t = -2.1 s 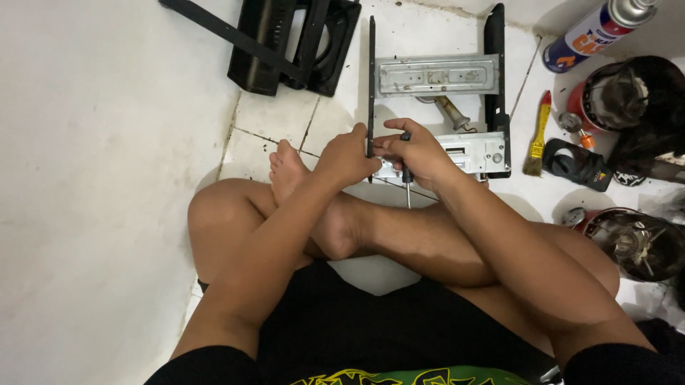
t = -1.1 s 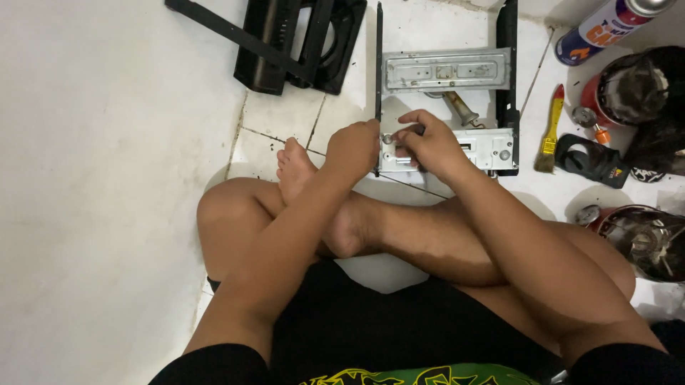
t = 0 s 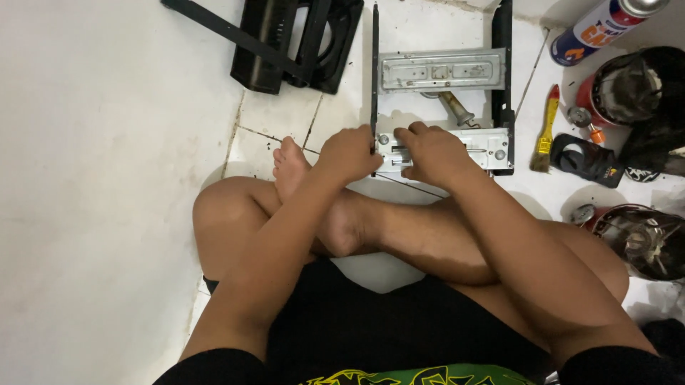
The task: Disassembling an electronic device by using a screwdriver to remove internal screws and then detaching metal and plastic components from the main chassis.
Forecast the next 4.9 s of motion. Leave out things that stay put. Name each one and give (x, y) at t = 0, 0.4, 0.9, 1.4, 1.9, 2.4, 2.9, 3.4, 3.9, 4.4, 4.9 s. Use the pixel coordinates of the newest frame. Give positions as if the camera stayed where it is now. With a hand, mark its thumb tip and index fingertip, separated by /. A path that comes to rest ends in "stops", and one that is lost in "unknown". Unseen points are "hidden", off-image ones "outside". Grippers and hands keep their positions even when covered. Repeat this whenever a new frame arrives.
left hand: (375, 154)/(366, 149) (371, 167)/(367, 155) (368, 160)/(365, 160) (378, 165)/(369, 159) (374, 159)/(366, 160) (372, 160)/(368, 163) (373, 163)/(372, 160) (376, 166)/(373, 157) (259, 137)/(260, 132) (254, 146)/(257, 141) (347, 122)/(351, 112)

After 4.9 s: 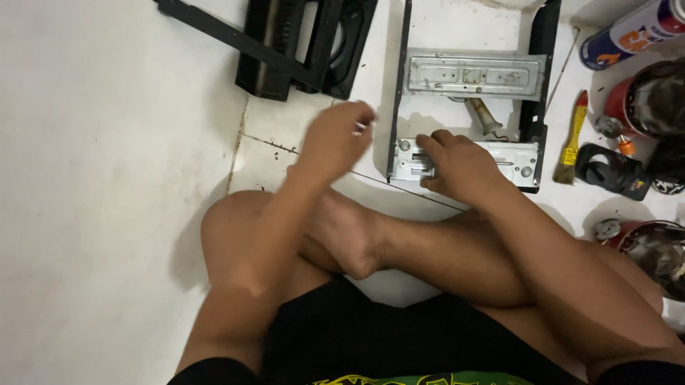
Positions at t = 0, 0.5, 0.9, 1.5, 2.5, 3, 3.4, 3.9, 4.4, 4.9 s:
black-handled screwdriver: hidden hidden hidden hidden hidden hidden hidden hidden (434, 93) (423, 102)
metal stove chassis: (474, 115) (486, 121) (487, 124) (481, 119) (477, 121) (484, 120) (486, 120) (485, 119) (482, 124) (497, 126)
left hand: (368, 131)/(373, 119) (392, 142)/(392, 143) (395, 146)/(388, 134) (263, 140)/(262, 140) (397, 92)/(393, 94) (394, 96)/(394, 98) (398, 119)/(385, 96) (403, 118)/(392, 97) (405, 111)/(397, 92) (400, 115)/(397, 95)
right hand: (429, 185)/(422, 140) (431, 185)/(426, 142) (431, 185)/(426, 142) (429, 184)/(424, 140) (427, 188)/(421, 145) (429, 187)/(424, 146) (426, 175)/(428, 143) (435, 148)/(438, 129) (433, 110)/(422, 100) (406, 107)/(406, 98)

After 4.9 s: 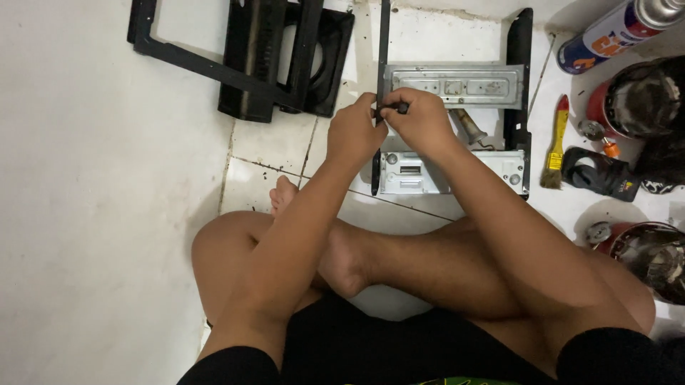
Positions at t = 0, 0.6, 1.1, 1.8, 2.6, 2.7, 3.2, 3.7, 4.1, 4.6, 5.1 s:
black-handled screwdriver: (401, 108) (405, 108) (410, 110) (408, 116) (423, 121) (439, 138) (450, 172) (460, 163) (443, 159) (463, 163) (417, 162)
long black side panel: (381, 91) (361, 112) (355, 118) (367, 111) (384, 82) (394, 89) (402, 112) (407, 119) (372, 124) (345, 102) (347, 106)
left hand: (378, 124)/(374, 104) (349, 118)/(349, 107) (329, 129)/(329, 136) (348, 133)/(343, 106) (358, 127)/(356, 92) (362, 125)/(367, 105) (371, 149)/(379, 146) (393, 162)/(390, 132) (387, 155)/(372, 112) (373, 132)/(331, 97) (372, 132)/(333, 103)
right hand: (385, 114)/(384, 106) (392, 116)/(390, 108) (397, 119)/(393, 112) (394, 122)/(389, 113) (398, 124)/(408, 85) (413, 139)/(422, 98) (429, 161)/(437, 120) (424, 157)/(426, 123) (411, 171)/(420, 136) (448, 172)/(465, 152) (421, 170)/(431, 165)

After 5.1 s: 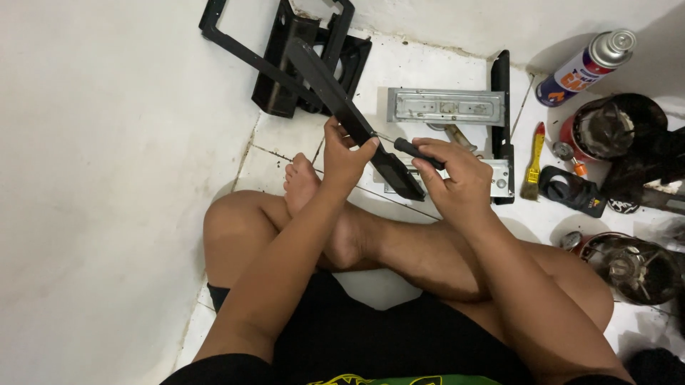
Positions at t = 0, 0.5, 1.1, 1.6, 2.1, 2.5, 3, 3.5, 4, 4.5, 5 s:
black-handled screwdriver: (410, 150) (393, 153) (387, 156) (421, 152) (437, 174) (427, 184) (430, 186) (426, 185) (423, 183) (420, 181) (452, 173)
long black side panel: (354, 120) (345, 119) (327, 113) (335, 121) (366, 127) (382, 129) (388, 98) (382, 112) (378, 111) (386, 109) (421, 88)
left hand: (374, 141)/(343, 118) (372, 139)/(339, 118) (367, 147)/(325, 119) (373, 149)/(329, 119) (381, 166)/(367, 112) (396, 183)/(390, 126) (409, 177)/(395, 166) (397, 168)/(395, 165) (389, 165)/(396, 178) (406, 170)/(403, 167) (338, 138)/(334, 130)
right hand: (413, 156)/(421, 152) (397, 164)/(406, 160) (396, 169)/(399, 157) (420, 159)/(440, 145) (402, 180)/(409, 151) (397, 189)/(397, 167) (410, 177)/(403, 162) (412, 163)/(402, 155) (408, 166)/(399, 156) (411, 164)/(407, 158) (444, 155)/(441, 142)

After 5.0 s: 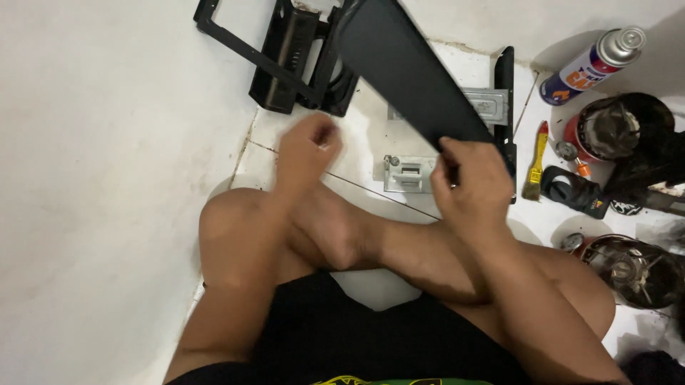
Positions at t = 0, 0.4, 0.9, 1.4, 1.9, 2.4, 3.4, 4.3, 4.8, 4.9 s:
black-handled screwdriver: (453, 174) (477, 175) (476, 173) (472, 168) (448, 208) (493, 186) (528, 164) hidden hidden hidden
long black side panel: (422, 86) (460, 78) (444, 102) (441, 121) (414, 127) (271, 171) (292, 68) (300, 62) (302, 71) (302, 71)
left hand: (336, 136)/(332, 128) (268, 154)/(266, 158) (260, 151)/(262, 154) (419, 274)/(400, 185) (370, 226)/(364, 181) (220, 223)/(232, 194) (268, 125)/(267, 101) (279, 124)/(252, 111) (271, 125)/(245, 109) (269, 123)/(246, 105)
right hand: (445, 155)/(442, 142) (463, 157)/(461, 142) (452, 167)/(457, 143) (440, 153)/(471, 132) (448, 159)/(464, 140) (519, 138)/(525, 123) (547, 116)/(554, 101) (505, 152)/(523, 150) (509, 156)/(515, 150) (506, 157)/(515, 150)

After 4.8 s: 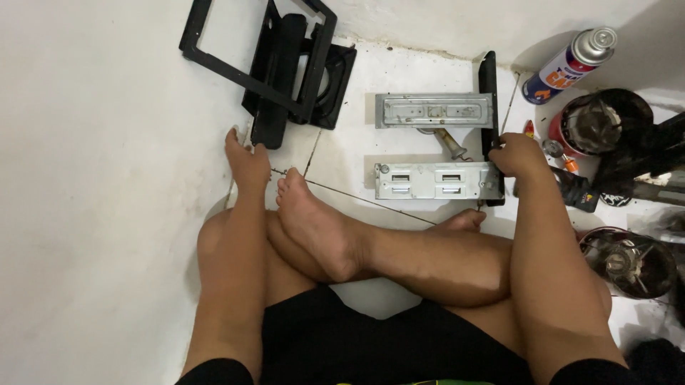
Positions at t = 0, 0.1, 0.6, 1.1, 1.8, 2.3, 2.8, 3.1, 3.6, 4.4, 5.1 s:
black-handled screwdriver: hidden hidden hidden hidden (491, 129) (493, 131) (460, 147) (451, 160) (449, 162) (441, 162) (406, 198)
metal stove chassis: (441, 143) (439, 143) (423, 137) (419, 136) (407, 136) (399, 129) stops
left hand: (258, 144)/(231, 130) (255, 142)/(232, 127) (263, 143)/(240, 127) (411, 172)/(418, 152) (411, 212)/(414, 165) (384, 183)/(391, 164) (388, 181)/(399, 162) (387, 182)/(399, 163) stops
right hand: (494, 153)/(500, 147) (492, 154)/(500, 147) (466, 154)/(487, 132) (456, 175)/(464, 156) (505, 121)/(513, 111) (512, 124)/(520, 105) (465, 150)/(472, 133) (453, 164)/(460, 146) (449, 167)/(457, 150) (441, 166)/(434, 145) (411, 213)/(402, 197)

